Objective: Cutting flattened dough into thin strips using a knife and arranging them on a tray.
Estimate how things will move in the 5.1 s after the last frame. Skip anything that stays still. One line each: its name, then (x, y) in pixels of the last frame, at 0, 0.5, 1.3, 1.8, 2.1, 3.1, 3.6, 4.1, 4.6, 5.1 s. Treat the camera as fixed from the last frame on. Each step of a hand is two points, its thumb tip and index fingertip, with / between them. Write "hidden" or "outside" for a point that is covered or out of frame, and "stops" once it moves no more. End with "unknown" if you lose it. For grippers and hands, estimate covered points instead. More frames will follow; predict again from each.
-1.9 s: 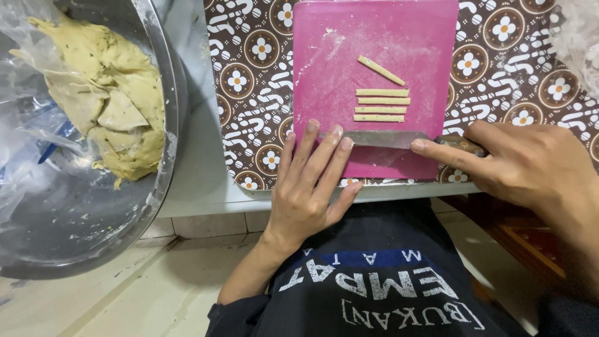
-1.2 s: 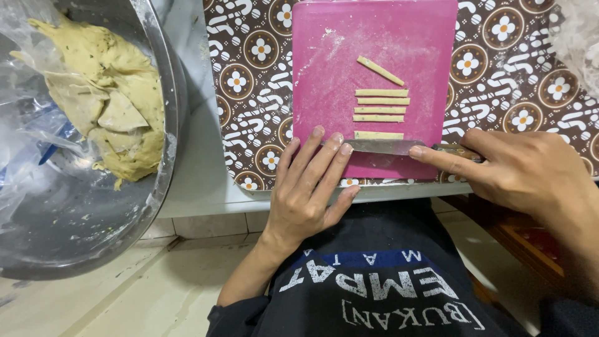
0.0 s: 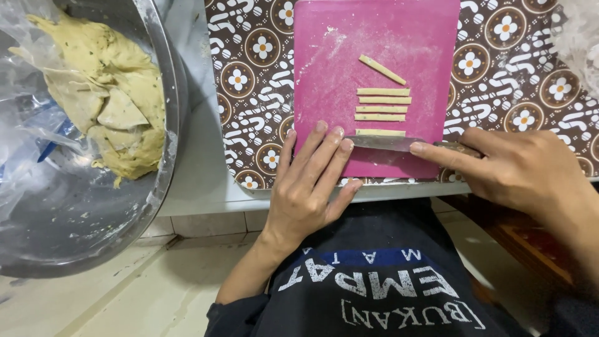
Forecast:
kitchen knife with wooden handle: (414, 145) (410, 142) (416, 138) (414, 149) (414, 148) (405, 147) (407, 147) (410, 157) (499, 64) (524, 44)
left hand: (363, 178)/(349, 143) (360, 176)/(346, 141) (363, 177)/(347, 139) (356, 180)/(348, 150) (357, 180)/(346, 148) (359, 175)/(340, 141) (355, 176)/(338, 142) (353, 178)/(341, 150) (374, 165)/(370, 143) (364, 123)/(365, 125)
right hand: (464, 156)/(420, 149) (477, 153)/(415, 146) (478, 134)/(419, 143) (470, 154)/(420, 153) (471, 153)/(417, 153) (461, 169)/(407, 143) (458, 162)/(411, 145) (477, 162)/(410, 160) (514, 101)/(502, 69) (536, 89)/(531, 45)

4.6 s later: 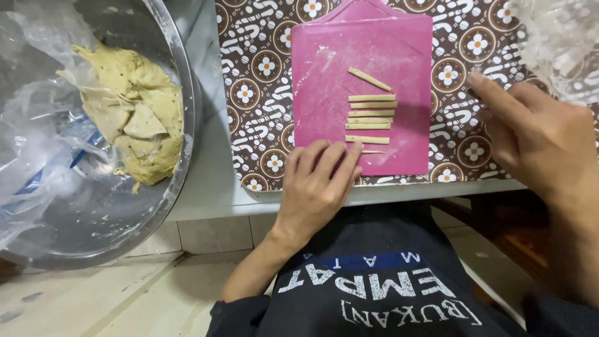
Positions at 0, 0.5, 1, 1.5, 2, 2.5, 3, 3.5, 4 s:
kitchen knife with wooden handle: (468, 75) (482, 57) (476, 58) (475, 58) (468, 57) (454, 56) (400, 49) outside (341, 2)
tapered dough strip: (370, 79) (370, 79) (373, 81) (371, 75) (160, 120) hidden hidden hidden hidden
left hand: (361, 164)/(357, 144) (349, 126)/(350, 127) (371, 73)/(361, 80) (354, 67)/(359, 74) (143, 120)/(139, 113) (118, 113)/(117, 116) (129, 132)/(111, 116) (344, 166)/(341, 126) (317, 159)/(309, 127)
right hand: (489, 107)/(473, 80) (505, 96)/(495, 58) (501, 95)/(487, 61) (495, 94)/(485, 61) (491, 92)/(480, 56) (484, 92)/(467, 56) (429, 77)/(403, 43) (359, 17)/outside (543, 44)/outside

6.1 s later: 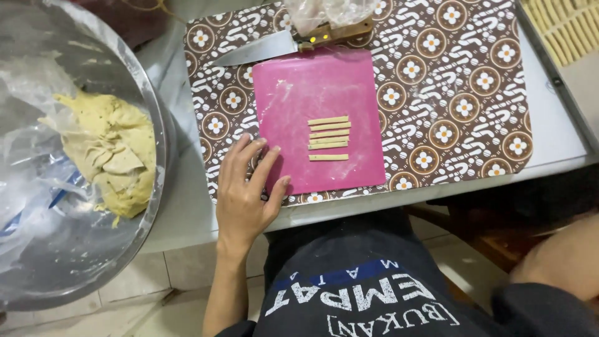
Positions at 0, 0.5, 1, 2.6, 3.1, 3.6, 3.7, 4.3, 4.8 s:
metal baking tray with dough strips: (571, 42) hidden hidden (444, 102) (441, 103) stops
thin dough strip: (328, 120) (328, 120) (328, 120) (328, 120) (328, 120) (293, 137) (293, 138) (364, 130) (429, 123)
left hand: (290, 175)/(278, 150) (288, 176)/(277, 150) (288, 176)/(277, 150) (280, 191)/(252, 168) (281, 141)/(278, 130) (282, 141)/(280, 143) (286, 138)/(285, 135) (349, 144)/(356, 128) (428, 128)/(434, 119)

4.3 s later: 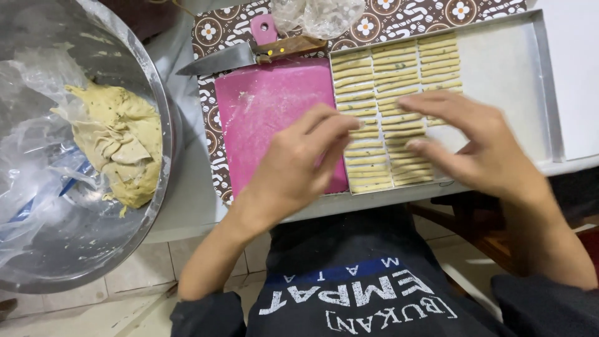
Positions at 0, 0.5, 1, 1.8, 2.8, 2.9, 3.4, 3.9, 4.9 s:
thin dough strip: (368, 127) (433, 121) (453, 136) (449, 130) (447, 126) stops
thin dough strip: (294, 135) (294, 135) (294, 135) (294, 135) (294, 135) (294, 135) (294, 135) (295, 137) (411, 150)
left hand: (350, 140)/(357, 124) (431, 125)/(437, 117) (421, 138)/(417, 143) (437, 174)/(420, 146) (434, 162)/(425, 134) (434, 161)/(425, 134) (363, 131)/(367, 116) (285, 145)/(283, 137) (403, 162)/(412, 145)
right hand: (409, 147)/(401, 103) (442, 129)/(444, 118) (481, 136)/(477, 125) (470, 132)/(474, 126) (471, 129)/(475, 123) (471, 128)/(474, 122) (492, 123)/(493, 115) (456, 135)/(457, 126) (405, 171)/(394, 152)

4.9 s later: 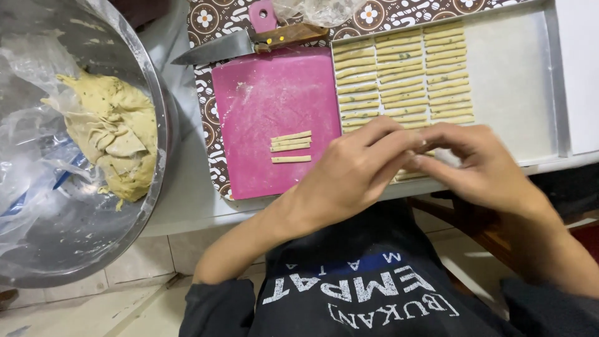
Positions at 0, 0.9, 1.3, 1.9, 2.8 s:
thin dough strip: (418, 145) (479, 134) (473, 125) (475, 120) (476, 121)
left hand: (410, 157)/(420, 140) (449, 176)/(451, 144) (454, 176)/(432, 138) (453, 173)/(430, 141) (451, 172)/(437, 135)
right hand: (410, 167)/(399, 146) (488, 152)/(494, 143) (480, 133)/(481, 129) (477, 126)/(483, 123) (483, 125)/(483, 117)

